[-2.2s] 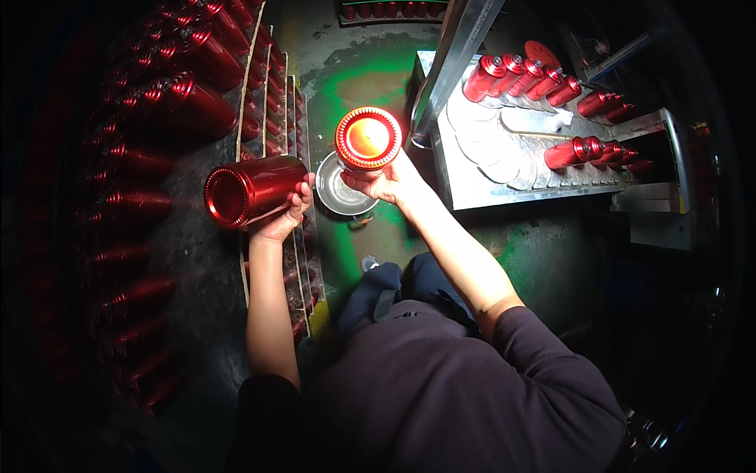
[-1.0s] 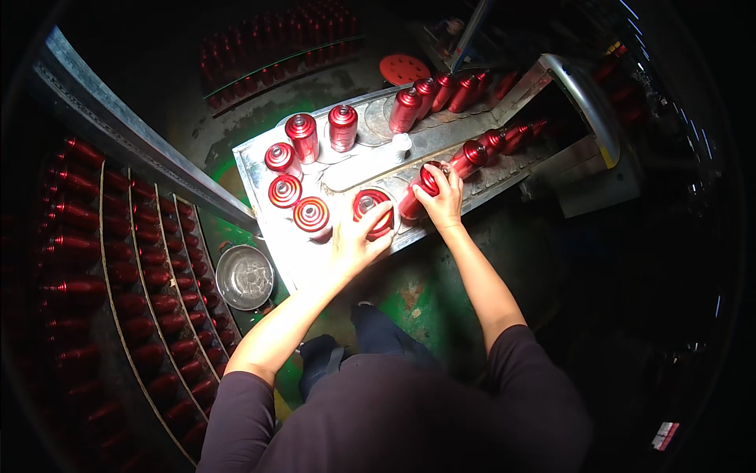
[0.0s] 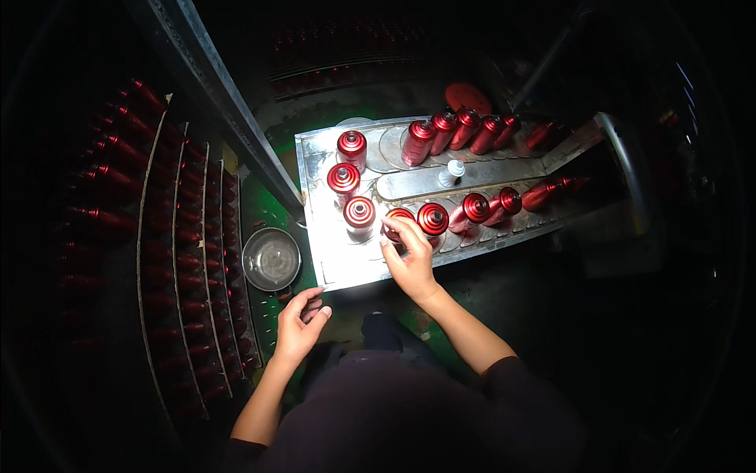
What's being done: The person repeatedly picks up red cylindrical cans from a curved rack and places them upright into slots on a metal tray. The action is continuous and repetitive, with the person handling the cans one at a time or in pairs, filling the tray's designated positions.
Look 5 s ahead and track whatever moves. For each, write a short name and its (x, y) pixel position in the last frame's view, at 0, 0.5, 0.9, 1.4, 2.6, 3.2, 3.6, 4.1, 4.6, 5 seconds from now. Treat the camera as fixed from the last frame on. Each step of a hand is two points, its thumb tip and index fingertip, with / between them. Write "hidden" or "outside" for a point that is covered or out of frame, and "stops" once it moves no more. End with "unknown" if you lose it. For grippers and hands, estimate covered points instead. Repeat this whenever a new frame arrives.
red cylindrical can: hidden hidden hidden (82, 421) (106, 322) (109, 314) (145, 312) (316, 165) (381, 162) (412, 176)
red cylindrical can: hidden hidden (64, 373) (69, 350) (160, 267) (174, 275) (242, 290) (475, 277) (534, 250) (529, 201)
left hand: (326, 310)/(320, 290) (138, 435)/(129, 429) (101, 421)/(85, 427) (95, 416)/(87, 418) (145, 283)/(164, 271) (157, 279)/(183, 278) (173, 265)/(189, 264) (300, 140)/(254, 103) (348, 176)/(324, 148) (353, 218)/(336, 189)
right hand: (386, 242)/(385, 220) (139, 394)/(117, 386) (82, 359)/(59, 356) (86, 359)/(71, 347) (182, 254)/(173, 258) (205, 242)/(183, 252) (290, 242)/(274, 241) (518, 252)/(499, 240) (571, 247)/(565, 237) (531, 194)/(545, 186)

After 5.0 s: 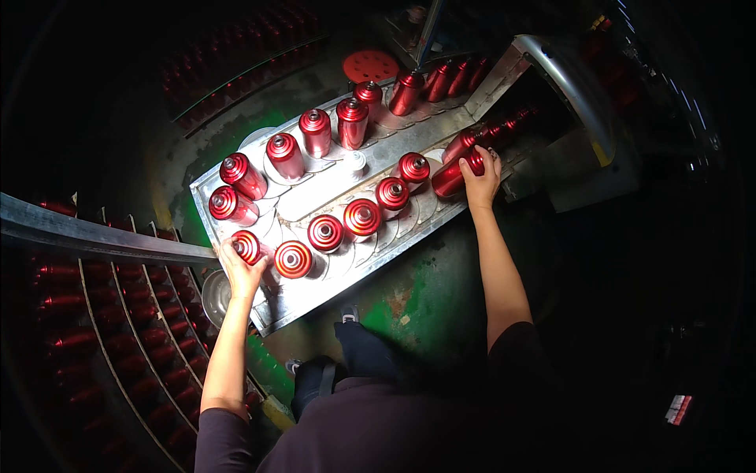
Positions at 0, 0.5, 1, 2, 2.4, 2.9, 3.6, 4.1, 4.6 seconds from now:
red cylindrical can: (248, 250) (285, 257) (285, 257) hidden hidden hidden hidden hidden hidden
red cylindrical can: (458, 174) (463, 152) (481, 153) hidden hidden hidden hidden hidden hidden
red cylindrical can: hidden hidden hidden hidden outside (119, 469) (119, 417) (111, 381) (119, 381)
red cylindrical can: hidden hidden hidden hidden (71, 395) (79, 396) (116, 347) (111, 334) (122, 352)
left hand: (263, 258)/(233, 238) (275, 327)/(242, 298) (262, 353)/(248, 336) (126, 471)/outside (115, 457)/(103, 464) (114, 462)/(106, 463) (109, 397)/(122, 392) (108, 370)/(119, 355) (118, 367)/(133, 356)
right hand: (462, 160)/(477, 146) (464, 157)/(471, 131) (398, 211)/(403, 183) (109, 438)/(86, 434) (80, 408)/(66, 401) (87, 414)/(70, 404) (120, 335)/(116, 339) (115, 328)/(107, 336) (124, 340)/(117, 347)

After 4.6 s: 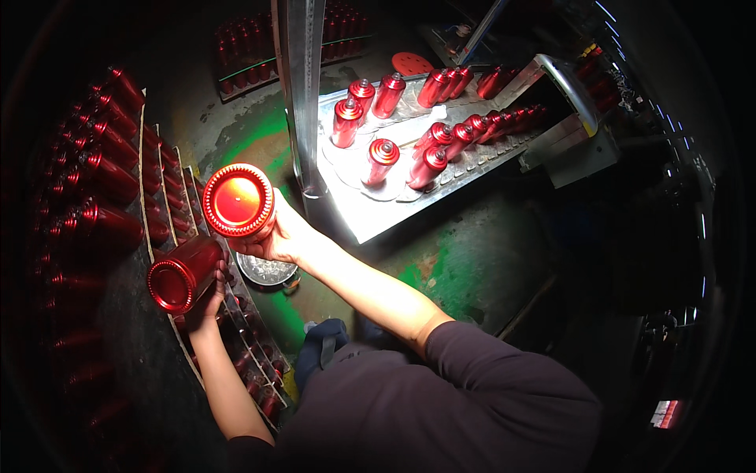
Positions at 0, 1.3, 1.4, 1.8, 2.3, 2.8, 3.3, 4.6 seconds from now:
red cylindrical can: (185, 274) (386, 58) (376, 67) (357, 94) (363, 121) (386, 154) (423, 152) (423, 152)
red cylindrical can: (240, 203) (521, 35) (518, 24) (483, 23) (453, 40) (466, 35) stops
left hand: (176, 267)/(209, 248) (380, 64)/(368, 42) (370, 76)/(358, 52) (347, 110)/(335, 85) (362, 134)/(338, 109) (379, 143)/(345, 123) (372, 180)/(353, 175) (339, 95)/(336, 88)
right hand: (263, 179)/(231, 199) (506, 69)/(514, 58) (489, 64)/(497, 52) (428, 67)/(431, 53) (405, 83)/(400, 67) (438, 71)/(436, 61) (418, 72)/(413, 66) (423, 77)/(416, 65)

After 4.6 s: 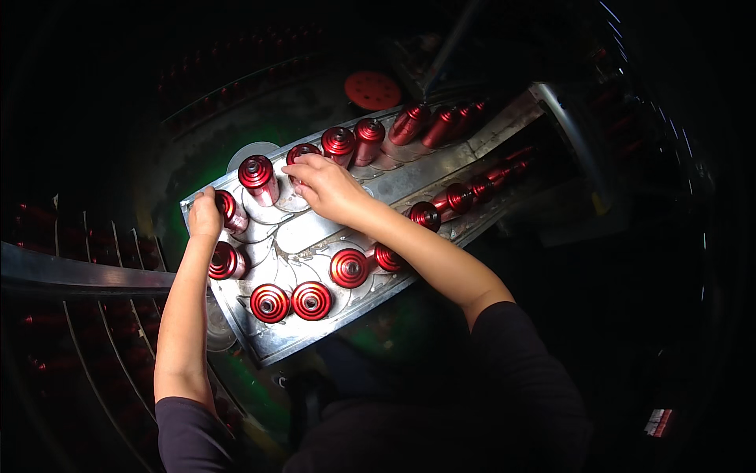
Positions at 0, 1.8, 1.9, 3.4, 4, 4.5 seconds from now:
red cylindrical can: hidden hidden hidden (112, 429) (115, 416) (173, 433)
red cylindrical can: hidden hidden (95, 467) (93, 385) (109, 383) (203, 389)

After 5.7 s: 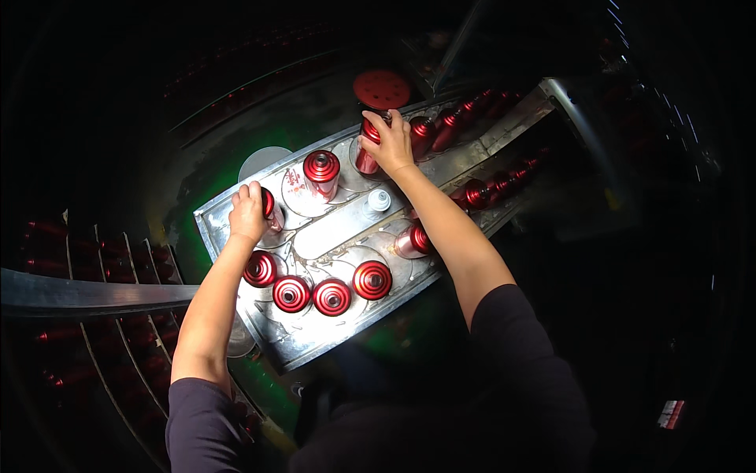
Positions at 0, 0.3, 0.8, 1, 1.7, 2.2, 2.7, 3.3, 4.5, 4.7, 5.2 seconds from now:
red cylindrical can: (267, 208) (250, 226) (255, 275) (255, 275) hidden hidden hidden hidden hidden hidden hidden
red cylindrical can: (371, 144) (346, 157) (314, 179) (252, 241) hidden hidden hidden hidden hidden hidden hidden
red cylindrical can: hidden hidden hidden hidden hidden hidden outside outside (132, 444) (149, 447) (259, 423)
red cylindrical can: hidden hidden hidden hidden hidden outside hidden (118, 425) (134, 409) (158, 433) (435, 280)
left hand: (268, 220)/(257, 185) (258, 232)/(230, 200) (223, 400)/(205, 381) (200, 444)/(192, 432) unknown
right hand: (363, 138)/(368, 110) (336, 164)/(334, 137) (320, 185)/(313, 154) (290, 269)/(274, 242) unknown

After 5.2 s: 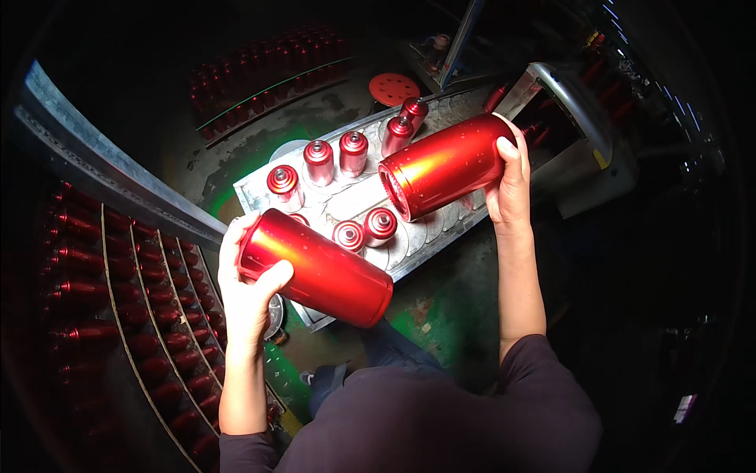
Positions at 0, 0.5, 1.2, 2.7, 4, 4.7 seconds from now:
red cylindrical can: (314, 267) (436, 93) (394, 105) hidden hidden hidden
red cylindrical can: (446, 166) (465, 104) (419, 106) hidden hidden hidden
red cylindrical can: hidden hidden hidden hidden outside (133, 360)
red cylindrical can: hidden hidden hidden hidden (121, 425) (153, 315)
left hand: (289, 266)/(252, 217) (444, 110)/(442, 77) (403, 120)/(404, 97) (137, 468)/(122, 471) outside (125, 361)/(137, 347)
right hand: (497, 140)/(492, 117) (464, 98)/(474, 80) (410, 106)/(413, 87) (175, 438)/(138, 435) (106, 409)/(100, 387) (157, 314)/(148, 323)

